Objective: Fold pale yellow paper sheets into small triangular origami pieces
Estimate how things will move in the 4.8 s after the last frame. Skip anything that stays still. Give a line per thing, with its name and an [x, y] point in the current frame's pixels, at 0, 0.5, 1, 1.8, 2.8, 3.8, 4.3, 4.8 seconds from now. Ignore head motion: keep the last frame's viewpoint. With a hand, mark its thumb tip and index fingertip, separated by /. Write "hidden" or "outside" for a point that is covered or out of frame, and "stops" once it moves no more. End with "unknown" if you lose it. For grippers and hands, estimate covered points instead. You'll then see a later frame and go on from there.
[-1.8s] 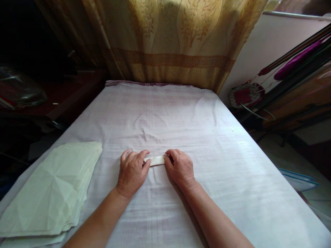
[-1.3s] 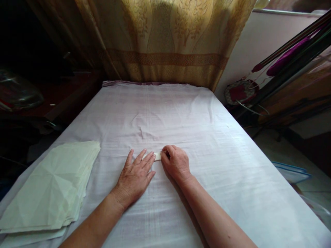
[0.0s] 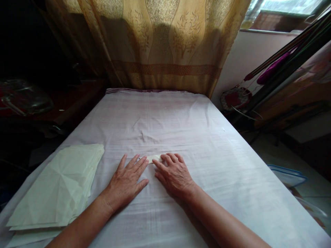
small pale yellow origami piece: [154, 159] [154, 159] [148, 160] [158, 158] [159, 163] [159, 163] [164, 159] [188, 127]
left hand: [148, 179]/[150, 162] [150, 178]/[151, 163] [146, 178]/[149, 163] [161, 176]/[158, 160] [147, 166]/[150, 167] [151, 161]/[147, 168] [154, 154]/[148, 164] [140, 147]/[138, 157]
right hand: [156, 172]/[153, 161] [166, 169]/[162, 160] [149, 177]/[149, 158] [163, 170]/[162, 155] [170, 159]/[166, 156] [169, 160]/[166, 164] [174, 155]/[172, 158] [197, 126]/[196, 129]

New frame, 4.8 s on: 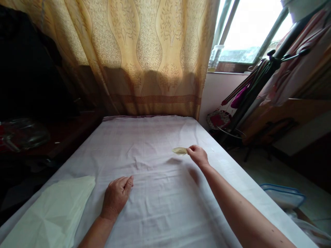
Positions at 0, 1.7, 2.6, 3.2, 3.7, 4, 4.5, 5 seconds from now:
small pale yellow origami piece: [180, 151] hidden [149, 174] [151, 182] [145, 179] [146, 178] [146, 187] [145, 188]
left hand: [133, 178]/[131, 188] [131, 178]/[131, 187] [140, 183]/[139, 167] [140, 188]/[144, 177] [143, 187]/[141, 183] [143, 186]/[143, 182] [144, 185]/[143, 193] [142, 186]/[142, 195]

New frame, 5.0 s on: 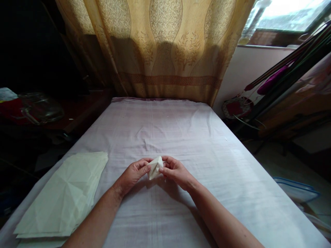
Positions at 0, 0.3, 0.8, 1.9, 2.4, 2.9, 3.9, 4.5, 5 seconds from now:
small pale yellow origami piece: [155, 167] [155, 167] [154, 165] [162, 162] [163, 165] [171, 152] [178, 149] [186, 139] [189, 138]
left hand: [152, 165]/[151, 173] [151, 165]/[153, 170] [149, 164]/[153, 165] [152, 167]/[152, 158] [153, 168]/[153, 160] stops
right hand: [158, 169]/[157, 163] [160, 169]/[158, 162] [159, 170]/[159, 162] [171, 168]/[167, 170] [169, 176]/[168, 172] [177, 160]/[176, 163] [183, 156]/[181, 157] [188, 147]/[187, 148] [189, 145]/[190, 144]

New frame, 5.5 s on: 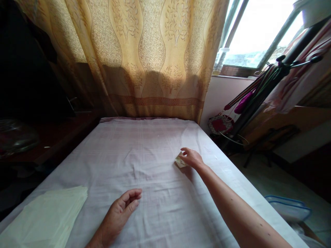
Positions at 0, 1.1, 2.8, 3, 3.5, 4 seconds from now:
small pale yellow origami piece: [180, 161] [181, 159] [196, 141] stops
left hand: [139, 201]/[140, 193] [140, 202]/[140, 194] [136, 199]/[138, 194] [139, 200]/[140, 193] [135, 208]/[141, 200] outside/[42, 228]
right hand: [181, 155]/[180, 151] [184, 166]/[184, 166] [199, 145]/[199, 143] [199, 149]/[199, 143] [178, 192]/[175, 190] [182, 196]/[179, 192]

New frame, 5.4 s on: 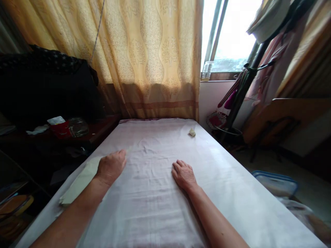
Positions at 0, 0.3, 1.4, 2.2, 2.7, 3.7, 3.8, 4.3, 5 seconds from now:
pale yellow paper sheet: [122, 157] [156, 157] [150, 176] [157, 175] [156, 172] [160, 171] [160, 171] [159, 168] [159, 167]
left hand: [123, 158]/[123, 159] [151, 166]/[153, 166] [143, 165]/[140, 158] [149, 169]/[149, 162] [148, 166]/[147, 160] [151, 171]/[152, 173] [150, 168]/[151, 163] [169, 181]/[168, 166] [169, 181]/[167, 165]
right hand: [174, 170]/[172, 165] [174, 170]/[172, 167] [172, 176]/[164, 162] [174, 178]/[164, 167] [171, 176]/[162, 169] [170, 168]/[172, 176] [170, 167]/[173, 174] [168, 166]/[169, 168] [169, 164]/[168, 159]

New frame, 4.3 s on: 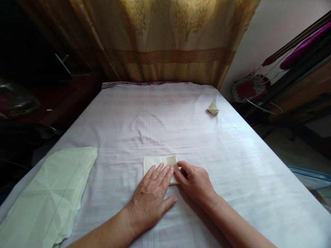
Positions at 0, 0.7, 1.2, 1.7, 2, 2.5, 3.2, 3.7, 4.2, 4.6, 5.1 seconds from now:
left hand: [178, 198]/[175, 171] [178, 198]/[174, 170] [178, 198]/[174, 169] [178, 197]/[174, 170] [175, 195]/[173, 170] [177, 194]/[172, 170] [172, 203]/[180, 180] [161, 209]/[169, 184] [143, 215]/[151, 187] [145, 222]/[154, 189] [145, 221]/[152, 190]
right hand: [176, 169]/[176, 170] [177, 167]/[175, 156] [178, 166]/[176, 156] [177, 166]/[175, 157] [180, 173]/[177, 175] [177, 192]/[170, 182] [186, 193]/[178, 180] [187, 192]/[178, 182] [188, 192]/[179, 182] [172, 196]/[166, 178] [180, 212]/[172, 181]

